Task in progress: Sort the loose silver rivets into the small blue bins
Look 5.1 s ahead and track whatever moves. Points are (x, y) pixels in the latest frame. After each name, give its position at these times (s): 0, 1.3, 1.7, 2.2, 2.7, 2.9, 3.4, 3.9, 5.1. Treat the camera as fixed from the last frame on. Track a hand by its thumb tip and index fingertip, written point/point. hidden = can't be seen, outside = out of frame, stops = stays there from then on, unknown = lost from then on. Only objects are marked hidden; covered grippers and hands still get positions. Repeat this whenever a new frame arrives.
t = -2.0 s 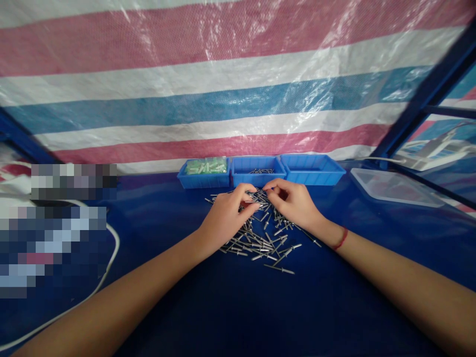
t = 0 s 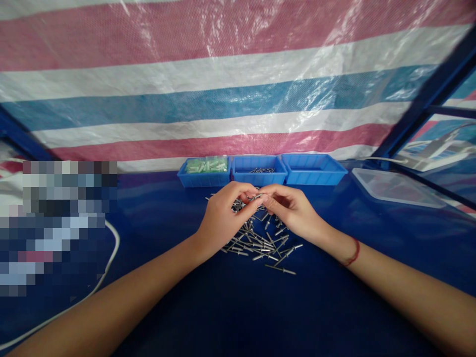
left hand: (260, 199)/(257, 196) (283, 238)/(289, 229) (265, 221)/(261, 222) (260, 218)/(259, 223) (253, 198)/(255, 201) (255, 201)/(257, 202) (255, 201)/(256, 202) (257, 202)/(255, 200) (258, 205)/(261, 207)
right hand: (260, 199)/(253, 199) (281, 177)/(278, 173) (282, 179)/(278, 175) (280, 183)/(274, 179) (260, 200)/(257, 199) (259, 199)/(257, 198) (261, 199)/(254, 197) (259, 201)/(248, 200) (282, 170)/(280, 175)

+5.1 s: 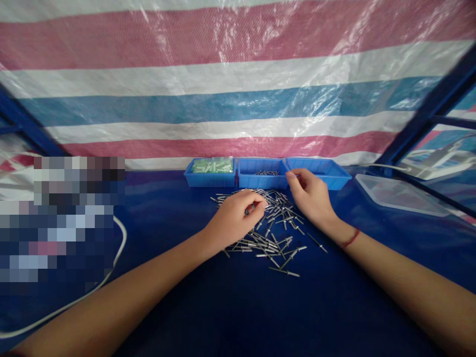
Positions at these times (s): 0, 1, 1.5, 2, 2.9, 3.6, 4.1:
silver rivet: hidden (264, 201) (264, 196) (265, 197) (263, 196) (286, 169) hidden
left hand: (264, 206)/(267, 208) (260, 207)/(263, 207) (262, 201)/(261, 205) (262, 203)/(263, 204) (262, 202)/(260, 200) (267, 217)/(273, 212) (268, 221)/(270, 223)
right hand: (288, 173)/(285, 178) (268, 202)/(263, 201) (265, 202)/(264, 201) (268, 200)/(267, 200) (264, 205)/(258, 207) (292, 174)/(290, 176) (283, 179)/(283, 179)

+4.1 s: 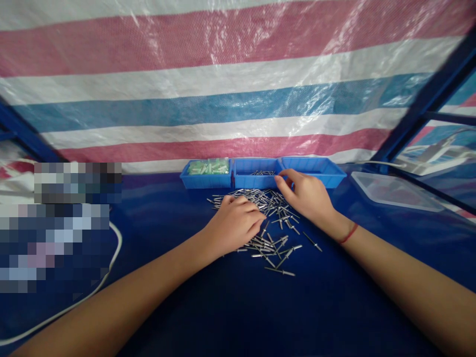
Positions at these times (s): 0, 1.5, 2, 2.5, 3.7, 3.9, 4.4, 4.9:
left hand: (263, 221)/(265, 223) (256, 204)/(258, 207) (253, 203)/(253, 203) (253, 202)/(250, 196) (275, 234)/(288, 223) (272, 224)/(273, 223) (260, 215)/(262, 213) (254, 213)/(262, 208)
right hand: (277, 179)/(278, 179) (257, 202)/(256, 202) (260, 199)/(254, 196) (256, 204)/(250, 208) (282, 178)/(278, 176) (279, 182)/(274, 179) (270, 193)/(264, 191) (273, 196)/(265, 193)

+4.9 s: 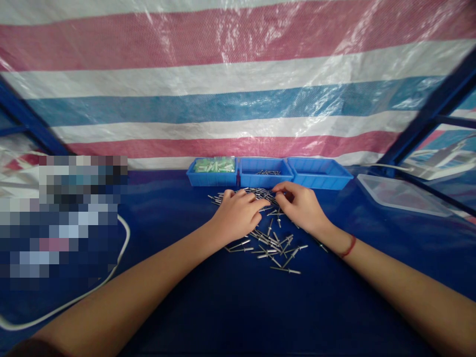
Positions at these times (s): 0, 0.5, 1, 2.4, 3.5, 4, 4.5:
silver rivet: hidden hidden hidden (263, 195) (277, 176) hidden hidden
left hand: (260, 211)/(268, 207) (260, 212)/(268, 206) (259, 210)/(261, 207) (262, 202)/(264, 204) (263, 205)/(264, 200) (272, 218)/(276, 213) (261, 213)/(269, 211)
right hand: (280, 195)/(271, 192) (277, 196)/(269, 194) (276, 197)/(269, 196) (265, 199)/(264, 197) (282, 180)/(276, 182) (289, 174)/(286, 173) (278, 189)/(272, 189)

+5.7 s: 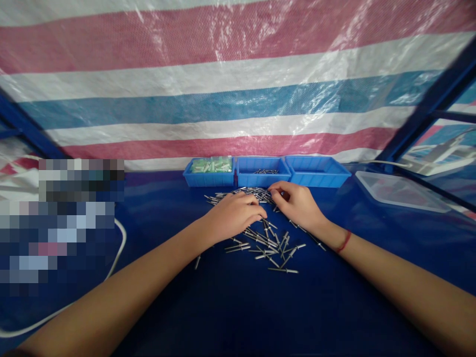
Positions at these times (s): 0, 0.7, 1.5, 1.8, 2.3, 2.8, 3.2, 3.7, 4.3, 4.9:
silver rivet: hidden hidden hidden hidden (261, 195) (261, 195) (260, 193) (279, 172) hidden hidden
left hand: (261, 216)/(265, 219) (255, 213)/(256, 215) (262, 209)/(259, 211) (260, 197)/(269, 192) (257, 197)/(259, 199) (260, 202)/(260, 202) (258, 197)/(256, 187) (257, 202)/(263, 196) (273, 199)/(274, 201) (280, 198)/(276, 199)
right hand: (274, 192)/(267, 192) (273, 192)/(266, 193) (271, 194)/(265, 195) (259, 206)/(259, 205) (266, 197)/(265, 199) (266, 197)/(262, 196) (266, 196)/(262, 201) (284, 173)/(281, 173) (285, 180)/(279, 181) (285, 182)/(277, 183)

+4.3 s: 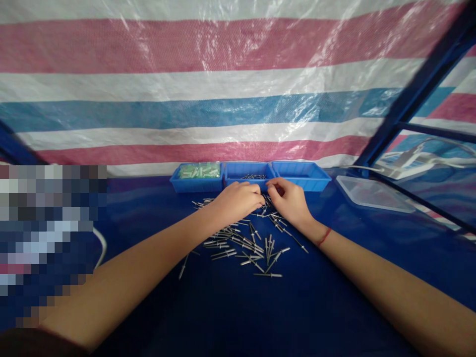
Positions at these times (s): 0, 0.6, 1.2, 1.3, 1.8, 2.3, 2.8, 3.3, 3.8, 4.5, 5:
silver rivet: hidden hidden (247, 206) (245, 206) (241, 207) (238, 207) (263, 169) hidden hidden hidden hidden
left hand: (258, 205)/(260, 207) (265, 204)/(262, 204) (245, 210)/(248, 211) (244, 213)/(244, 211) (240, 213)/(246, 211) (236, 211)/(238, 207) (230, 201)/(233, 188) (208, 265)/(209, 218) (236, 251)/(233, 214) (208, 217)/(213, 219) (217, 216)/(220, 214)
right hand: (270, 186)/(264, 187) (269, 187)/(262, 189) (248, 202)/(249, 202) (247, 203)/(249, 198) (243, 210)/(240, 206) (244, 210)/(238, 208) (265, 176)/(262, 180) (257, 192)/(254, 191) (239, 227)/(230, 213) (237, 229)/(223, 224) (232, 227)/(229, 225)

